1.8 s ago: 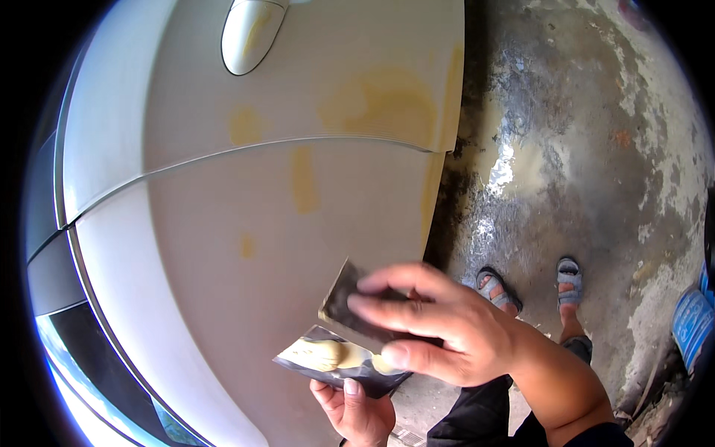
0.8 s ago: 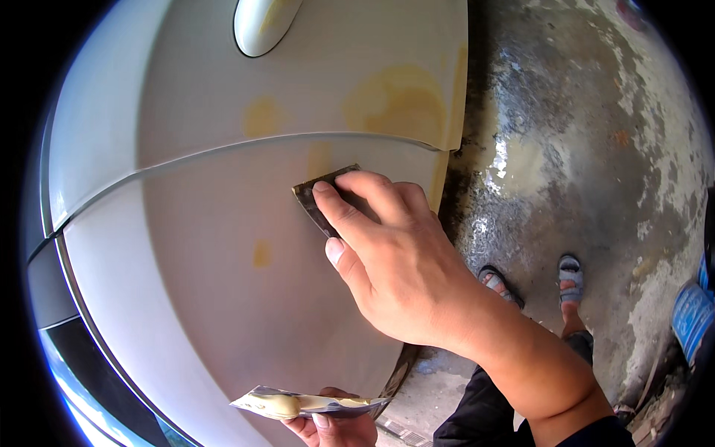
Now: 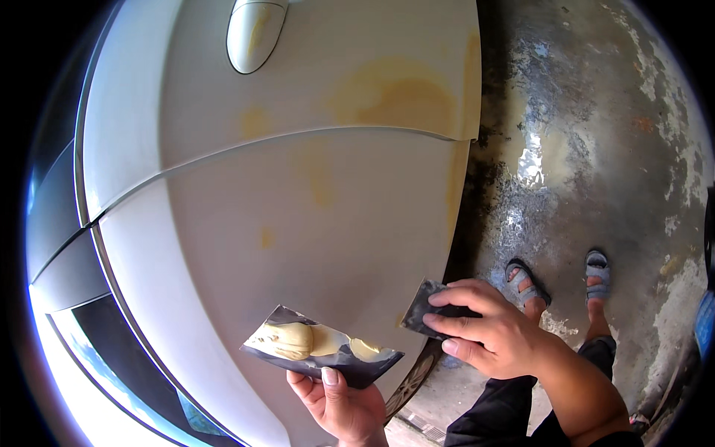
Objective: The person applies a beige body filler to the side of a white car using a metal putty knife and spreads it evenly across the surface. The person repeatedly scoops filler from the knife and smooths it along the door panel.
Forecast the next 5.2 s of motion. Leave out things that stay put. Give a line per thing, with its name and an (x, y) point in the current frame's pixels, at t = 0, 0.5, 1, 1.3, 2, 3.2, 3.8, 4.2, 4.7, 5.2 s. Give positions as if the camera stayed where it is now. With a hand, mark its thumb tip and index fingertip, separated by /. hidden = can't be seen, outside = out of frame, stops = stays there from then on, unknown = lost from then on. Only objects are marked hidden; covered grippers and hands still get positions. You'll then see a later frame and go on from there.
large metal putty blade: (321, 349) (296, 345) (281, 386) (283, 384) (297, 386) (283, 386) (295, 357) (327, 344) (363, 327) (372, 336)
small metal putty blade: (436, 312) (390, 317) (302, 195) (270, 178) (278, 188) (269, 183) (377, 384) (467, 288) (438, 306) (448, 205)
left hand: (325, 373)/(290, 348) (321, 380)/(273, 355) (294, 406)/(252, 394) (296, 406)/(253, 391) (305, 406)/(267, 387) (289, 405)/(253, 378) (320, 388)/(283, 353) unknown
right hand: (449, 342)/(432, 318) (409, 367)/(380, 339) (318, 235)/(318, 181) (283, 218)/(283, 168) (302, 236)/(281, 189) (278, 226)/(277, 173) (418, 425)/(374, 397) (473, 320)/(465, 288) (445, 349)/(434, 316) (455, 232)/(450, 203)

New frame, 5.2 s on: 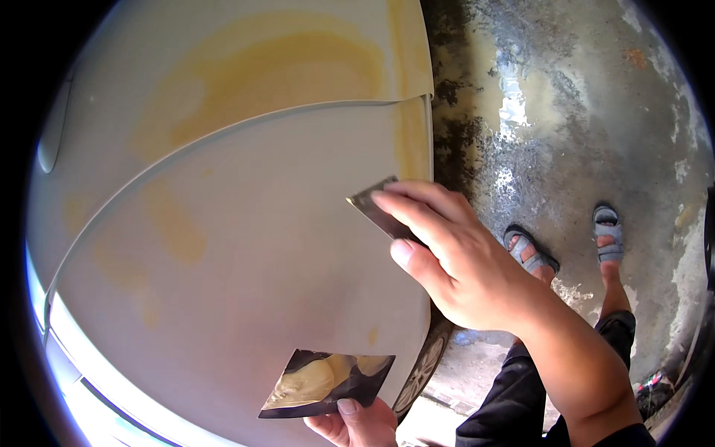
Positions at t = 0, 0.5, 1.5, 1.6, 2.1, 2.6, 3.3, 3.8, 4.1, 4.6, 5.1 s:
large metal putty blade: (327, 383) (336, 380) (336, 372) (333, 368) (339, 369) (336, 372) (345, 368) (344, 414) (378, 443) outside outside
small metal putty blade: (384, 209) (324, 163) (315, 169) (329, 183) (385, 209) (336, 198) (384, 352) (495, 351) (552, 405) (521, 446) outside
left hand: (340, 404)/(296, 392) (350, 400)/(306, 383) (350, 395)/(304, 371) (347, 394)/(301, 370) (353, 394)/(311, 371) (349, 395)/(308, 371) (357, 395)/(322, 367) (356, 440)/(320, 405) outside/(359, 427) outside outside
right hand: (402, 248)/(388, 204) (335, 202)/(323, 163) (332, 210)/(318, 170) (350, 220)/(332, 182) (401, 239)/(390, 204) (348, 239)/(336, 199) (430, 392)/(390, 354) (505, 377)/(489, 348) (580, 420)/(540, 384) outside/(507, 421) outside

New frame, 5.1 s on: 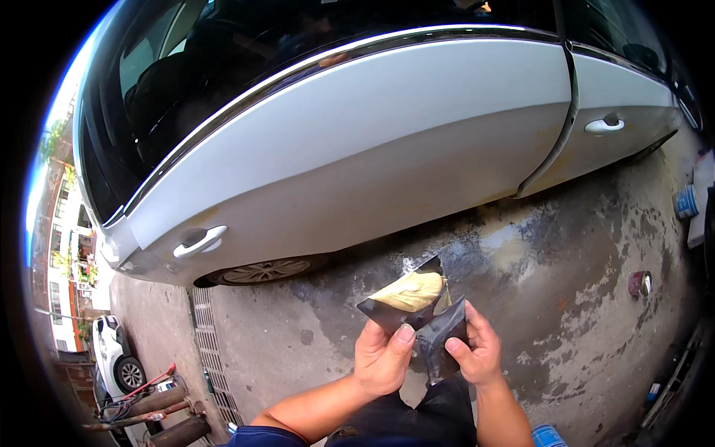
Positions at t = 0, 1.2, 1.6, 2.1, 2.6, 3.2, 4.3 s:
large metal putty blade: (407, 297) outside outside outside outside outside outside
small metal putty blade: (444, 339) outside outside outside outside outside outside
left hand: (412, 337)/(402, 298) outside outside outside outside outside outside
right hand: (448, 344)/(460, 304) outside outside outside outside outside outside

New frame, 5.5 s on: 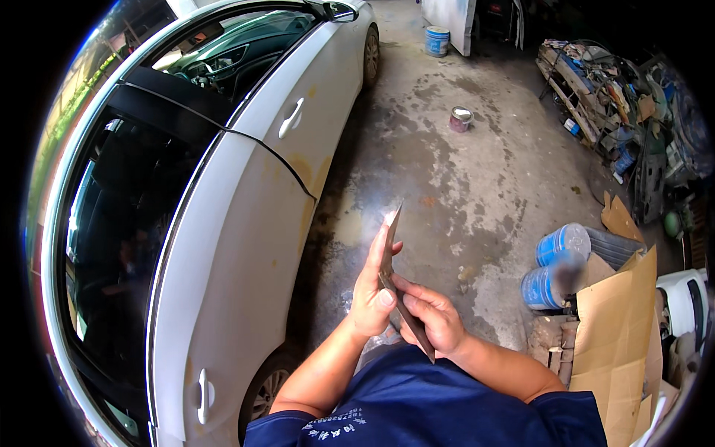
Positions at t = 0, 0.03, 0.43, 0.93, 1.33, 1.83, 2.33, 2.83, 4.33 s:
large metal putty blade: (391, 246) (395, 248) (397, 281) (433, 252) (505, 219) (547, 190) (547, 145) (533, 112) (541, 68)
small metal putty blade: (410, 320) (412, 316) (435, 242) (475, 251) (532, 237) (576, 222) (576, 179) (573, 141) (552, 74)
left hand: (391, 294)/(382, 228) (391, 294)/(384, 230) (396, 296)/(405, 271) (439, 253)/(427, 238) (512, 223)/(501, 208) (553, 190)/(542, 175) (551, 145)/(544, 136) (535, 112)/(532, 107) (542, 72)/(536, 68)
right hand: (410, 296)/(393, 275) (409, 296)/(393, 275) (443, 245)/(436, 221) (479, 262)/(483, 248) (534, 254)/(533, 233) (581, 220)/(578, 213) (579, 171)/(570, 173) (575, 136)/(578, 144) (556, 81)/(551, 74)

